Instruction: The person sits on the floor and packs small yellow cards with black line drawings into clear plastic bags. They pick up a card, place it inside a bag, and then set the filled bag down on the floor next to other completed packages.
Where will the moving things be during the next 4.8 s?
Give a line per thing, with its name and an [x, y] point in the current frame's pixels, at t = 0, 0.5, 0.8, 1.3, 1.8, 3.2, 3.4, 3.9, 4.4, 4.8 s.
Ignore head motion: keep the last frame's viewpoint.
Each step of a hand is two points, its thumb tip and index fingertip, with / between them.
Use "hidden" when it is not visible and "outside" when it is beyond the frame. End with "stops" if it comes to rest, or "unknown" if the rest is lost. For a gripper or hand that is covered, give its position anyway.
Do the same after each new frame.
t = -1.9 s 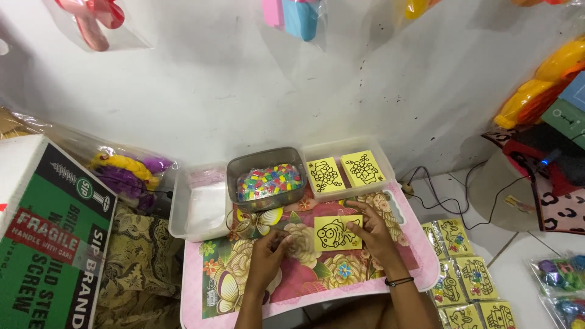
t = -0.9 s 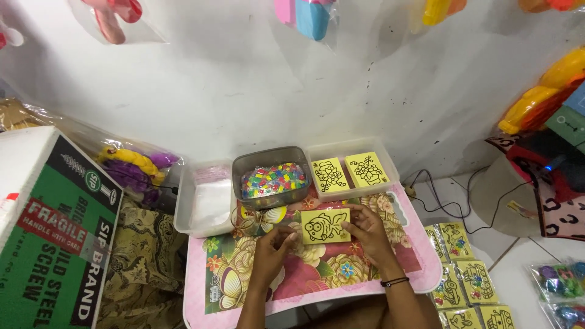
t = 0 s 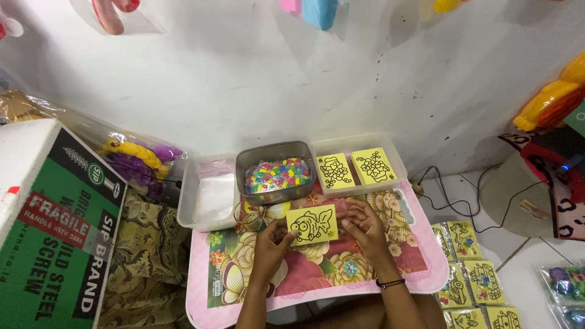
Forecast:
yellow card with fish drawing: [312, 226] [301, 233] [301, 231] [317, 220] [314, 242] [306, 241] [305, 238] [307, 234] [301, 232] [300, 232]
clear plastic bag: [320, 225] [313, 231] [313, 230] [326, 217] [318, 235] [308, 231] [305, 230] [308, 226] [302, 225] [301, 225]
small strip of colour packets: hidden hidden hidden hidden hidden hidden hidden hidden [259, 170] [278, 161]
left hand: [296, 233]/[294, 225] [297, 235]/[296, 229] [295, 233]/[295, 226] [292, 231]/[296, 227] [293, 232]/[290, 217] [300, 235]/[298, 241] [299, 235]/[299, 234] [296, 230]/[298, 238] [288, 225]/[295, 229] [288, 226]/[293, 225]
right hand: [343, 226]/[346, 201] [335, 236]/[336, 202] [332, 233]/[346, 192] [347, 222]/[369, 187] [335, 223]/[339, 188] [325, 229]/[332, 193] [342, 205]/[345, 181] [280, 166]/[275, 166] [269, 168]/[253, 167] [281, 157]/[279, 155]

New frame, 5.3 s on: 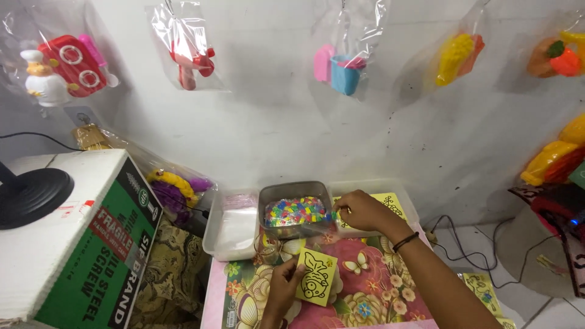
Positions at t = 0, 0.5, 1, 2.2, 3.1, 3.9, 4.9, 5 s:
small strip of colour packets: [333, 218] [331, 244] [326, 267] [310, 276] [306, 262] [303, 261] hidden hidden
left hand: [303, 267]/[308, 272] [310, 272]/[314, 274] [313, 274]/[316, 275] [293, 265]/[307, 260] [301, 266]/[308, 264] stops
right hand: [346, 213]/[336, 213] [345, 238]/[334, 240] [331, 258]/[322, 239] [326, 273]/[328, 262] [318, 261]/[319, 257] [326, 216]/[319, 212] [283, 252]/[277, 252] [281, 253]/[276, 252]

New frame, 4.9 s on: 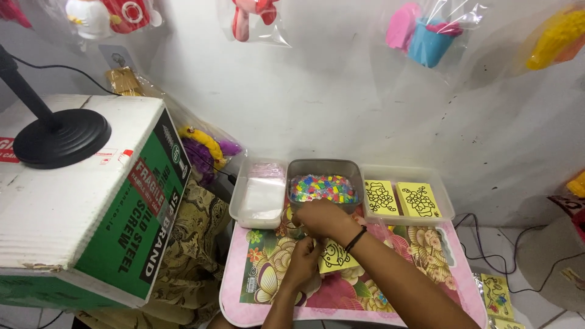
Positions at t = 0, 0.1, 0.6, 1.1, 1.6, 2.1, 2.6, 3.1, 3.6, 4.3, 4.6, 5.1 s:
clear plastic bag: [338, 258] [338, 258] [344, 251] [350, 249] [350, 249] [350, 249] [351, 248] [352, 248] [354, 250] [350, 260] stops
small strip of colour packets: hidden hidden [320, 240] [325, 238] [324, 238] [325, 238] [325, 237] [325, 237] [326, 237] [331, 245] stops
left hand: [324, 243]/[326, 249] [324, 243]/[324, 250] [324, 241]/[329, 246] [323, 240]/[329, 241] [322, 241]/[328, 239] [322, 241]/[328, 240] [322, 240]/[328, 243] [322, 240]/[328, 245] [321, 240]/[328, 242] [324, 246]/[330, 250] [327, 250]/[329, 252] [333, 257]/[330, 248]
right hand: [308, 227]/[302, 226] [307, 228]/[301, 226] [307, 223]/[303, 225] [380, 221]/[380, 219] [390, 250]/[395, 247] [411, 248]/[406, 245] [400, 248]/[398, 240] [399, 252]/[396, 250] [387, 249]/[387, 244] [357, 263]/[353, 235] [355, 261]/[356, 240] [361, 257]/[357, 253]

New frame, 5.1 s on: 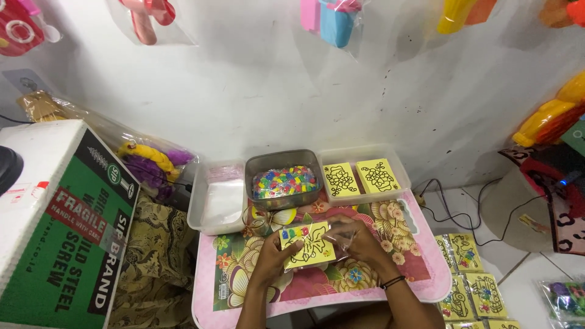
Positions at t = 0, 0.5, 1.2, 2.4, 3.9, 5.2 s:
yellow card with fish drawing: [307, 245] [304, 241] [326, 253] [319, 258] [317, 253] [324, 263]
clear plastic bag: [315, 244] [315, 237] [326, 244] [319, 256] [317, 253] [324, 263]
small strip of colour packets: [294, 232] [291, 229] [312, 263] [306, 269] hidden [311, 273]
left hand: [300, 245]/[298, 236] [296, 241]/[295, 235] [298, 240]/[295, 222] [298, 235]/[299, 237] [313, 248]/[313, 226] [308, 247]/[309, 228]
right hand: [326, 240]/[322, 236] [374, 212]/[354, 205] [335, 236]/[353, 200] [332, 241]/[331, 237] [317, 246]/[319, 224] [332, 249]/[336, 236]

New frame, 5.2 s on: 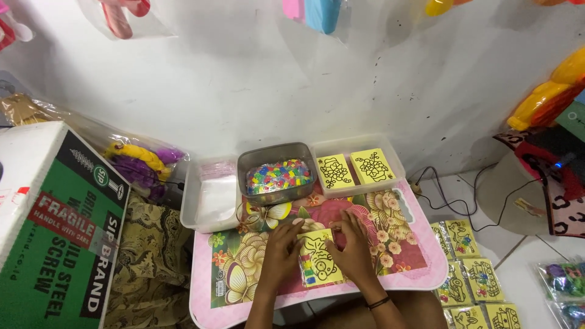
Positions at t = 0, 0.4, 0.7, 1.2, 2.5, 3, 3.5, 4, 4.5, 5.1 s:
yellow card with fish drawing: [320, 258] [319, 254] [318, 249] [317, 244] [319, 242] [322, 242] [365, 233] [500, 273] [522, 318] [520, 320]
clear plastic bag: [320, 258] [319, 254] [318, 249] [317, 244] [319, 242] [322, 242] [365, 233] [500, 273] [522, 318] [520, 320]
small strip of colour packets: [307, 269] [305, 265] [306, 261] [303, 255] [305, 244] [310, 254] [350, 240] [479, 279] hidden hidden
left hand: [303, 243]/[304, 224] [299, 238]/[300, 226] [299, 237]/[299, 226] [303, 248]/[295, 213] [318, 245]/[302, 210] [305, 230]/[294, 207] [297, 229]/[299, 220] [298, 224]/[301, 221] [291, 225]/[292, 221] [293, 228]/[294, 224]
right hand: [328, 243]/[331, 230] [328, 242]/[333, 223] [328, 238]/[334, 219] [331, 239]/[333, 222] [331, 238]/[335, 223] [334, 235]/[340, 222] [380, 229]/[387, 217] [518, 271]/[523, 260] [540, 313]/[544, 305] [484, 311]/[481, 304]

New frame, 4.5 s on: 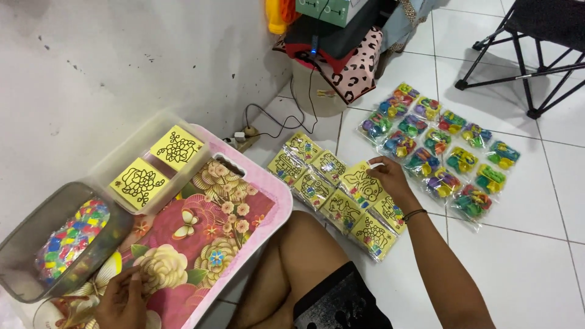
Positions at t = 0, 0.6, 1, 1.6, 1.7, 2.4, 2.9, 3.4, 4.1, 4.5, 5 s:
left hand: [137, 277]/[137, 272] [142, 277]/[142, 272] [145, 279]/[144, 274] [146, 277]/[147, 271] [145, 277]/[146, 272] [135, 290]/[138, 282] outside outside outside outside outside
right hand: [369, 173]/[369, 164] [348, 195]/[345, 191] [331, 220]/[333, 193] [331, 220]/[333, 190] [334, 213]/[337, 183] [138, 258]/[134, 253] [139, 263]/[136, 258] [150, 256]/[151, 254] stops

